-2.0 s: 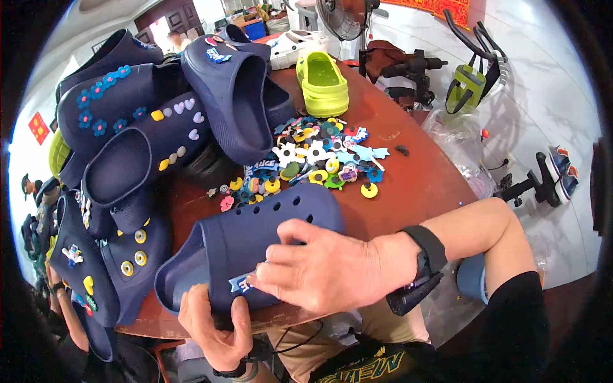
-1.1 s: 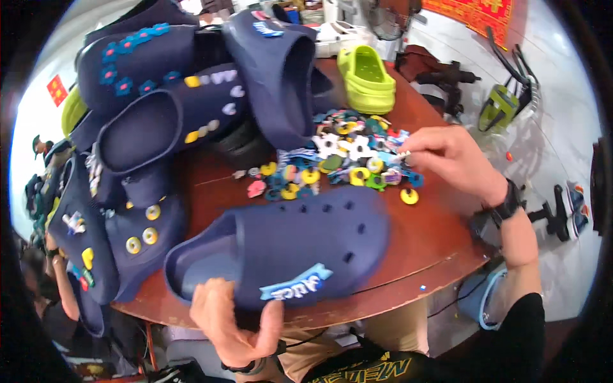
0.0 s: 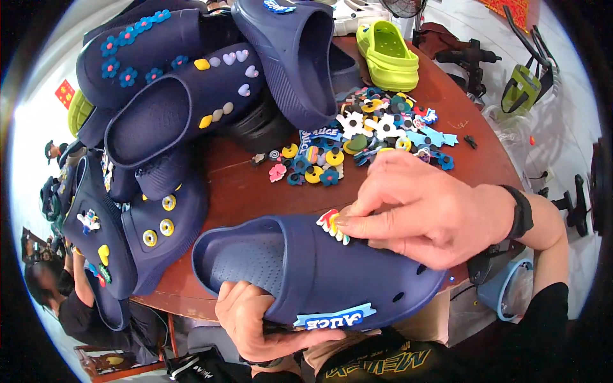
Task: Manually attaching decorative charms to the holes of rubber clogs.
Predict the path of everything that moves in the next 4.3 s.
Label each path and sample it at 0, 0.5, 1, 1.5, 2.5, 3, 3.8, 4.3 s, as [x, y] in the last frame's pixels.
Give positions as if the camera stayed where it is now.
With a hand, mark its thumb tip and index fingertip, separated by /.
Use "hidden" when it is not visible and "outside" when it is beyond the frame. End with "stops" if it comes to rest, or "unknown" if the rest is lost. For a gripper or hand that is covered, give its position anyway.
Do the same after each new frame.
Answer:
navy rubber clog: [314, 271] [322, 268] [318, 270] [320, 268] [326, 269] [316, 245] [309, 250] [303, 253]
rainbow charm: [332, 227] [335, 207] [336, 230] [333, 228] [340, 231] [329, 200] stops
yellow donut charm: [436, 179] [436, 179] [436, 179] [436, 179] [436, 179] [436, 179] [384, 196] [388, 201]
left hand: [330, 316]/[284, 306] [338, 313]/[287, 304] [322, 317]/[287, 305] [341, 320]/[276, 298] [331, 327]/[270, 293] [324, 312]/[253, 290] [335, 314]/[269, 290] [340, 305]/[273, 289]
right hand: [378, 240]/[346, 237] [356, 216]/[342, 209] [379, 218]/[355, 234] [383, 225]/[344, 236] [345, 241]/[343, 221] [450, 198]/[439, 169] [384, 196]/[373, 192] [393, 197]/[391, 197]

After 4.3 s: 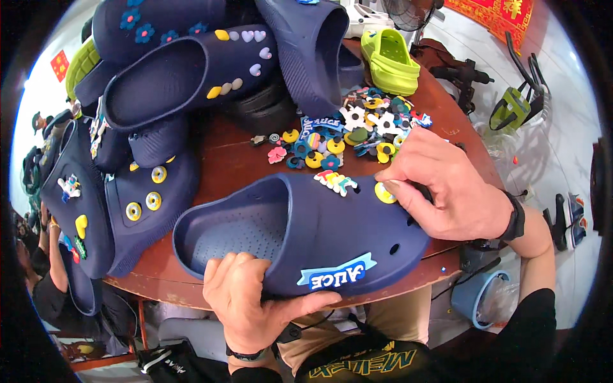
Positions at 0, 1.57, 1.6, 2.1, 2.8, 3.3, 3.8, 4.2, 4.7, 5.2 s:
navy rubber clog: [302, 236] [310, 233] [311, 234] [308, 235] [296, 230] [291, 225] [291, 229] [292, 228] [288, 225] [294, 224]
yellow donut charm: [386, 191] [361, 176] stops
blue flower charm: hidden [430, 164] [430, 171] [392, 253] [382, 228] [377, 222] [372, 225] [382, 228] [376, 230] [386, 227]
left hand: [335, 293]/[271, 271] [320, 300]/[251, 272] [321, 301]/[251, 273] [332, 296]/[265, 276] [333, 288]/[269, 274] [311, 293]/[244, 250] [328, 288]/[263, 278] [316, 296]/[250, 268] [312, 300]/[245, 255] [305, 295]/[233, 253]
right hand: [394, 186]/[393, 185] [438, 180]/[437, 165] [435, 184]/[434, 170] [421, 269]/[413, 251] [404, 238]/[399, 230] [396, 228]/[404, 221] [382, 239]/[404, 230] [398, 228]/[389, 218] [384, 248]/[384, 231] [439, 126]/[426, 134]

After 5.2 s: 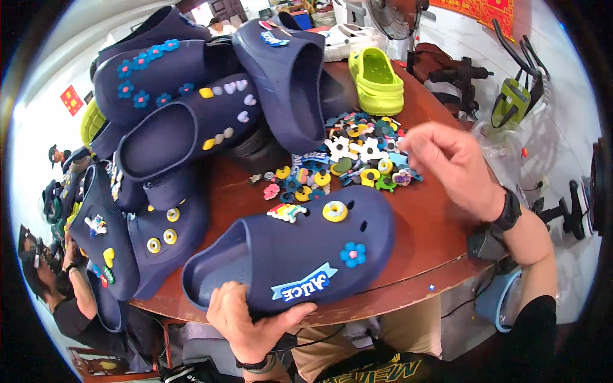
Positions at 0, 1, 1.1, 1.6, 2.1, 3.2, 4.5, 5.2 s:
lollipop charm with pink bow: hidden hidden hidden hidden [367, 223] [363, 231] [353, 227] [356, 225]
left hand: [306, 314]/[237, 279] [309, 298]/[254, 281] [320, 289]/[268, 282] [333, 284]/[281, 286] [314, 300]/[260, 285] [311, 311]/[244, 280] [303, 313]/[238, 278] [295, 296]/[243, 273]
right hand: [412, 148]/[402, 157] [420, 157]/[418, 147] [415, 174]/[415, 168] [383, 196]/[391, 201] [369, 226]/[370, 217] [379, 230]/[377, 224] [357, 222]/[345, 183] [377, 242]/[370, 238]

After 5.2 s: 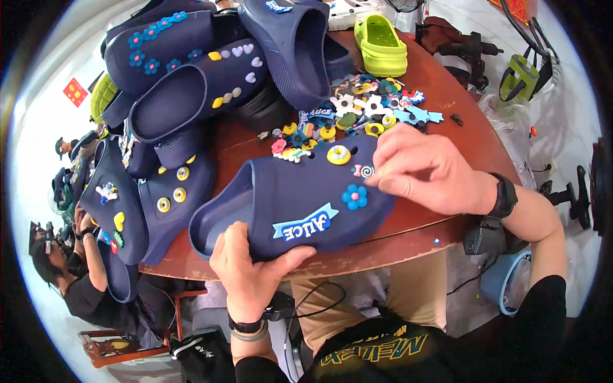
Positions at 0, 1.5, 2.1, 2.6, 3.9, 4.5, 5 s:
navy rubber clog: [292, 203] [283, 205] [291, 209] [295, 203] [314, 184] outside [353, 2]
blue flower charm: [354, 196] [354, 203] [356, 205] [357, 202] [364, 188] outside hidden
lollipop charm with pink bow: [363, 171] hidden hidden [362, 174] [367, 157] hidden hidden
left hand: [303, 251]/[252, 226] [318, 259]/[259, 246] [309, 261]/[254, 244] [310, 259]/[256, 227] [213, 259]/[215, 227] [351, 8]/[347, 10] [355, 14]/[354, 15]
right hand: [384, 191]/[377, 187] [374, 210]/[376, 201] [366, 228]/[359, 202] [380, 208]/[380, 190] [377, 117]/[365, 118] [425, 49]/[410, 60] [404, 64]/[393, 81]

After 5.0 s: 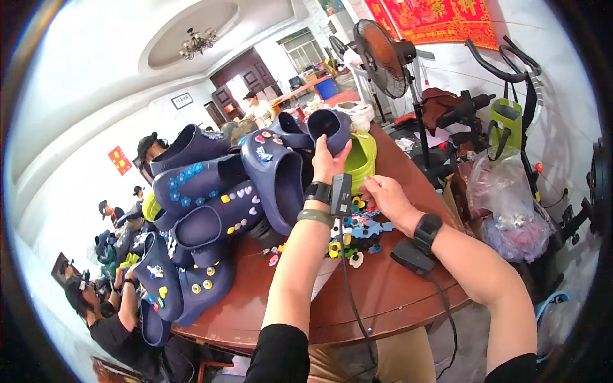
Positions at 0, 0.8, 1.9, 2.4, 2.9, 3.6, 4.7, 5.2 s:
navy rubber clog: [275, 178] [271, 181] [240, 320] [240, 320] [240, 320] [240, 320] [241, 297] [265, 285]
blue Alice banner charm: [264, 154] [270, 151] hidden hidden hidden hidden [276, 261] [276, 261]
left hand: [335, 136]/[337, 134] [277, 178]/[260, 164] [256, 299]/[246, 294] [313, 372]/[312, 368] [346, 372]/[337, 368] [347, 376]/[334, 370] outside outside
right hand: [371, 177]/[367, 192] [369, 186]/[369, 199] [398, 169]/[396, 179] unknown

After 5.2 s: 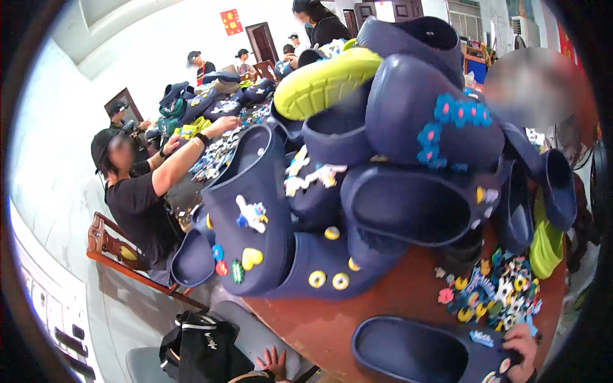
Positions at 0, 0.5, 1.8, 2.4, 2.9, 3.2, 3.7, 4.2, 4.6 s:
navy rubber clog: [436, 356] [433, 365] [432, 350] [435, 377] [433, 374] [437, 346] [419, 336] [420, 341] [423, 342]
blue Alice banner charm: [482, 338] [482, 338] [482, 338] [463, 341] [480, 341] [488, 314] [487, 325] [486, 336] [486, 336]
left hand: [291, 379]/[282, 354] [294, 376]/[283, 349] [382, 369]/[385, 349] [404, 375]/[392, 365] [410, 374]/[396, 364] [400, 368]/[386, 359] [379, 361]/[368, 353] [391, 371]/[370, 355] [392, 372]/[374, 359]

